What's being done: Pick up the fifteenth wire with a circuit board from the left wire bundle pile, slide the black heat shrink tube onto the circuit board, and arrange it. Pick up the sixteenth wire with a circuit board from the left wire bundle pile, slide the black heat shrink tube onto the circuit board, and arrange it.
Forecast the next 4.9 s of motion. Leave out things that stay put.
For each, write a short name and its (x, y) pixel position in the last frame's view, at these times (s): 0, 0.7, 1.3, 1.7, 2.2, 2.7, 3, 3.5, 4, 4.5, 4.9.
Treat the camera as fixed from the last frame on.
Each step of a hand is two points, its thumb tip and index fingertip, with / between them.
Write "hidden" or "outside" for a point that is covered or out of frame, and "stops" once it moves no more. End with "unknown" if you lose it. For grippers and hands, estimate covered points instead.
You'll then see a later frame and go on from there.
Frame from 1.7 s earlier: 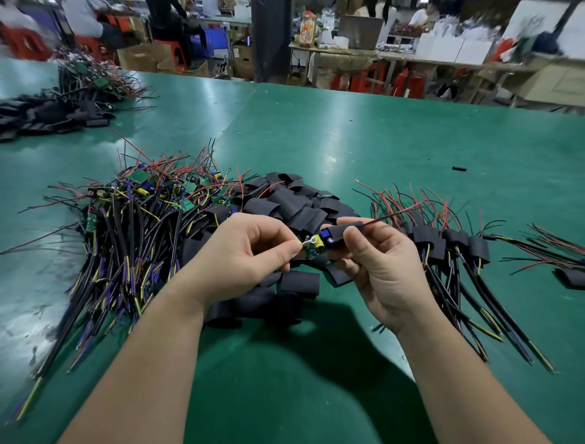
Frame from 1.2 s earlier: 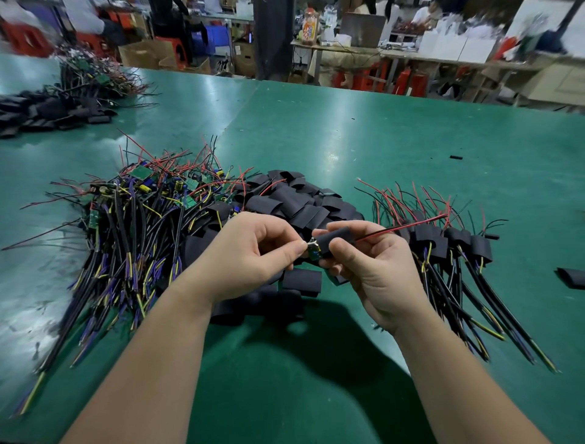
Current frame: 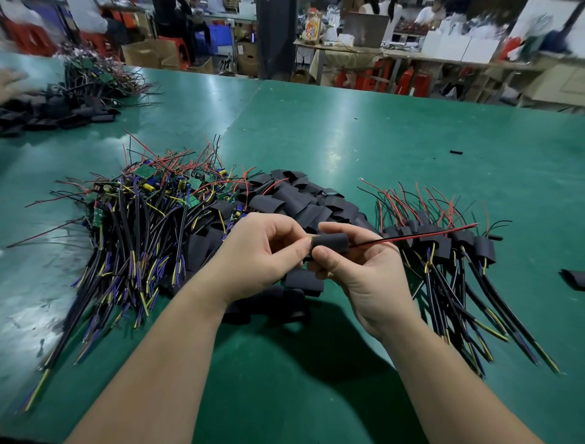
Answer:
wire with circuit board: (328, 244) (332, 230) (338, 231) (442, 211) (391, 244) (382, 246) hidden hidden hidden (388, 244) (388, 244)
black heat shrink tube: (330, 244) (333, 229) (339, 230) (442, 208) (391, 243) (382, 245) hidden hidden hidden (388, 243) (388, 243)
wire with circuit board: hidden hidden hidden hidden (235, 216) (235, 216) (256, 174) (344, 234) (338, 242) (316, 227) (311, 230)
left hand: (312, 241)/(312, 254) (321, 237)/(321, 240) (324, 229)/(315, 242) (220, 209)/(214, 196) (219, 221)/(217, 229) (217, 226)/(199, 189) (226, 185)/(228, 171) (313, 219)/(314, 249) (317, 242)/(322, 243) (301, 231)/(303, 241) (295, 231)/(299, 234)
right hand: (316, 257)/(318, 228) (339, 238)/(339, 212) (337, 233)/(345, 220) (448, 204)/(463, 197) (402, 238)/(398, 240) (390, 234)/(386, 234) (368, 238)/(359, 235) (358, 224)/(352, 220) (347, 226)/(348, 228) (307, 280)/(313, 262) (297, 285)/(315, 269)

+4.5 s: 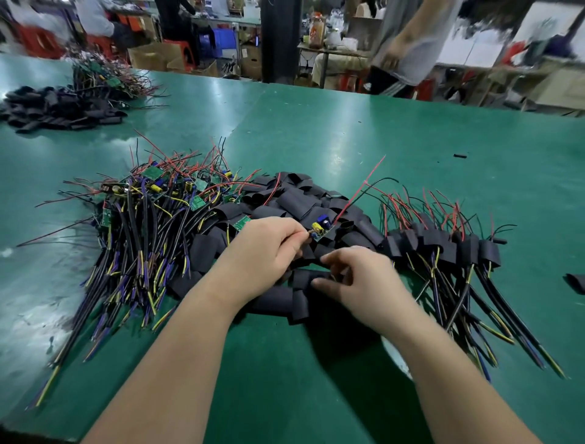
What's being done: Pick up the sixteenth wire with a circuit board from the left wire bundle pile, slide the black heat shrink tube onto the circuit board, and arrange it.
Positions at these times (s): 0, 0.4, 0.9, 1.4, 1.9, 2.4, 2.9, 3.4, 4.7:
wire with circuit board: (320, 228) (315, 232) (298, 214) (304, 221) (303, 235) (306, 240) (328, 235) (337, 247) (361, 224)
black heat shrink tube: (310, 280) (312, 280) (382, 222) (421, 210) (427, 204) (402, 214) (362, 226) (352, 238) (367, 222)
left hand: (305, 232)/(307, 242) (300, 232)/(303, 235) (277, 217)/(290, 223) (280, 221)/(294, 229) (281, 229)/(290, 232) (286, 232)/(292, 237) (312, 243)/(319, 251) (322, 249)/(322, 263) (318, 222)/(308, 214)
right hand: (311, 281)/(317, 263) (301, 286)/(319, 270) (376, 222)/(379, 210) (426, 203)/(401, 200) (436, 197)/(398, 195) (401, 211)/(395, 204) (363, 238)/(355, 215) (349, 246)/(339, 234) (363, 228)/(359, 201)

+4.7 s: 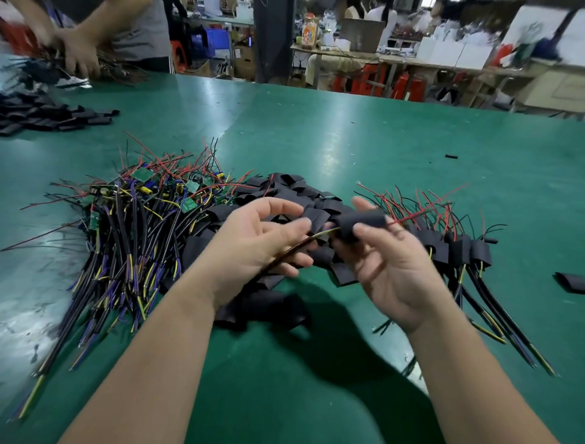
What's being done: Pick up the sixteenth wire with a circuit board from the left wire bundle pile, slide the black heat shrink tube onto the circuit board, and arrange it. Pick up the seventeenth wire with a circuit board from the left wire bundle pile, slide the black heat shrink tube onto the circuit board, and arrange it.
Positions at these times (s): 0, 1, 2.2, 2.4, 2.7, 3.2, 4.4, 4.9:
wire with circuit board: (355, 226) (385, 241) hidden hidden hidden (387, 240) stops
black heat shrink tube: (360, 224) (385, 240) hidden hidden hidden (387, 239) stops
wire with circuit board: hidden (223, 143) (333, 246) (334, 246) (323, 234) (304, 232) (295, 234) (301, 246)
black heat shrink tube: (344, 273) (344, 273) (344, 273) (344, 273) (344, 273) (347, 281) (385, 220) (432, 205)
left hand: (312, 224)/(301, 216) (199, 199)/(222, 180) (323, 244)/(334, 234) (316, 251)/(321, 248) (312, 244)/(311, 262) (294, 240)/(291, 257) (278, 251)/(267, 266) (280, 260)/(276, 269)
right hand: (357, 230)/(352, 203) (396, 230)/(392, 231) (343, 246)/(342, 236) (333, 260)/(345, 243) (339, 254)/(348, 226) (334, 290)/(342, 269) (372, 214)/(378, 212) (456, 188)/(406, 188)

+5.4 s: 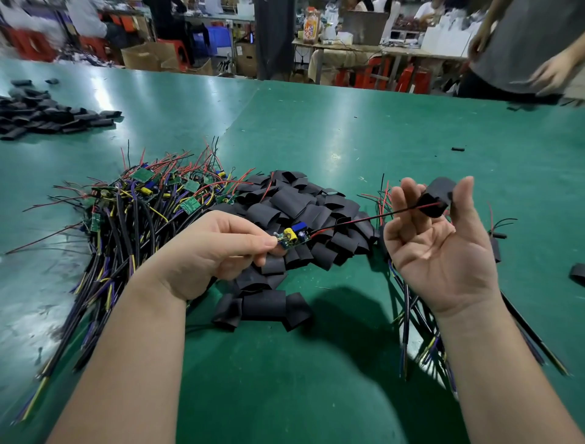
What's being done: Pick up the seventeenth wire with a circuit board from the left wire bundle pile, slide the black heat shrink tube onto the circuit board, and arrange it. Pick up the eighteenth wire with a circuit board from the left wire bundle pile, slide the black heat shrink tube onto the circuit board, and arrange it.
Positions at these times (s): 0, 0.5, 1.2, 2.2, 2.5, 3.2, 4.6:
wire with circuit board: (292, 235) (296, 230) (319, 246) (424, 231) (424, 231) (419, 238) (419, 238)
black heat shrink tube: (436, 197) (398, 203) (332, 238) (423, 230) (424, 230) (419, 237) (419, 237)
wire with circuit board: (233, 226) (233, 226) (233, 226) (233, 226) (238, 224) (329, 248) (299, 238)
black heat shrink tube: hidden hidden hidden (323, 255) (323, 255) hidden (336, 257)
left hand: (274, 243)/(275, 262) (279, 243)/(280, 256) (304, 253)/(307, 266) (220, 232)/(209, 222) (247, 227)/(226, 219) (318, 252)/(328, 233) (287, 242)/(286, 247)
right hand: (475, 179)/(420, 183) (404, 193)/(392, 198) (343, 241)/(328, 228) (405, 228)/(406, 211) (377, 247)/(377, 247) (321, 227)/(322, 238) (327, 264)/(324, 243)

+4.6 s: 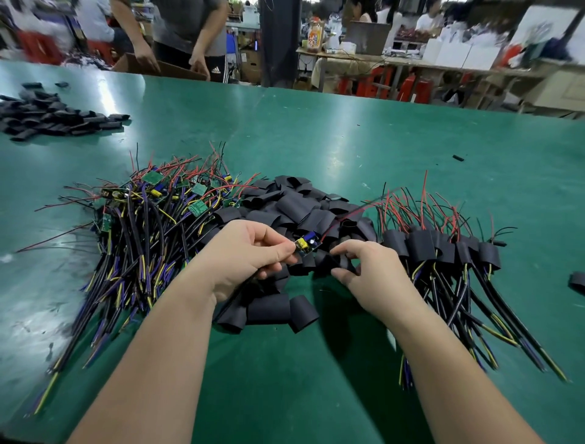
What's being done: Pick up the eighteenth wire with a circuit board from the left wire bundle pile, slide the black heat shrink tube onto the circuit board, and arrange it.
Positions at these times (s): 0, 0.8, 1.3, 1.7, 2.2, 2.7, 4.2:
wire with circuit board: (306, 243) (285, 250) (296, 243) (328, 240) (328, 245) (326, 243) (430, 215)
black heat shrink tube: (340, 263) (415, 211) (395, 216) (356, 232) (349, 236) (348, 238) (430, 213)
left hand: (293, 247)/(292, 251) (273, 252)/(268, 263) (286, 246)/(282, 258) (314, 245)/(315, 245) (318, 248)/(317, 246) (315, 247)/(314, 244) (200, 202)/(205, 194)
right hand: (330, 269)/(328, 248) (433, 199)/(413, 197) (391, 217)/(392, 196) (350, 240)/(358, 213) (361, 230)/(347, 222) (352, 242)/(347, 231) (424, 214)/(434, 204)

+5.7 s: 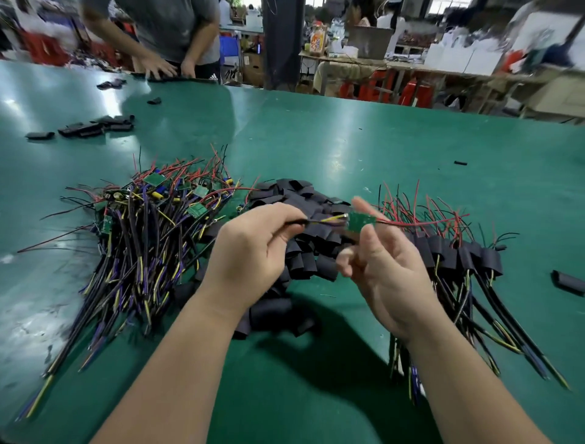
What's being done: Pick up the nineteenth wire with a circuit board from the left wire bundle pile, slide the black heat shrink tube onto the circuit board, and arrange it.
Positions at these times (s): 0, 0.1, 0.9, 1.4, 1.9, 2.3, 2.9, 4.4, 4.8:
wire with circuit board: (361, 223) (363, 225) (342, 242) (309, 234) (290, 215) (289, 212) (298, 223) (330, 241) (335, 242)
black heat shrink tube: (326, 267) (326, 267) (326, 267) (334, 277) (367, 246) (414, 222) (416, 222) (349, 237) (349, 241)
left hand: (292, 220)/(301, 215) (293, 229)/(314, 218) (321, 247)/(326, 250) (287, 233)/(290, 252) (269, 218)/(280, 233) (272, 212)/(280, 234) (279, 223)/(287, 240) (312, 239)/(319, 237) (318, 235)/(322, 234)
right hand: (358, 233)/(346, 209) (368, 235)/(367, 200) (360, 235)/(351, 239) (320, 278)/(328, 268) (360, 242)/(369, 227) (421, 214)/(409, 220) (423, 217)/(400, 218) (354, 240)/(349, 229) (354, 238)/(352, 234)

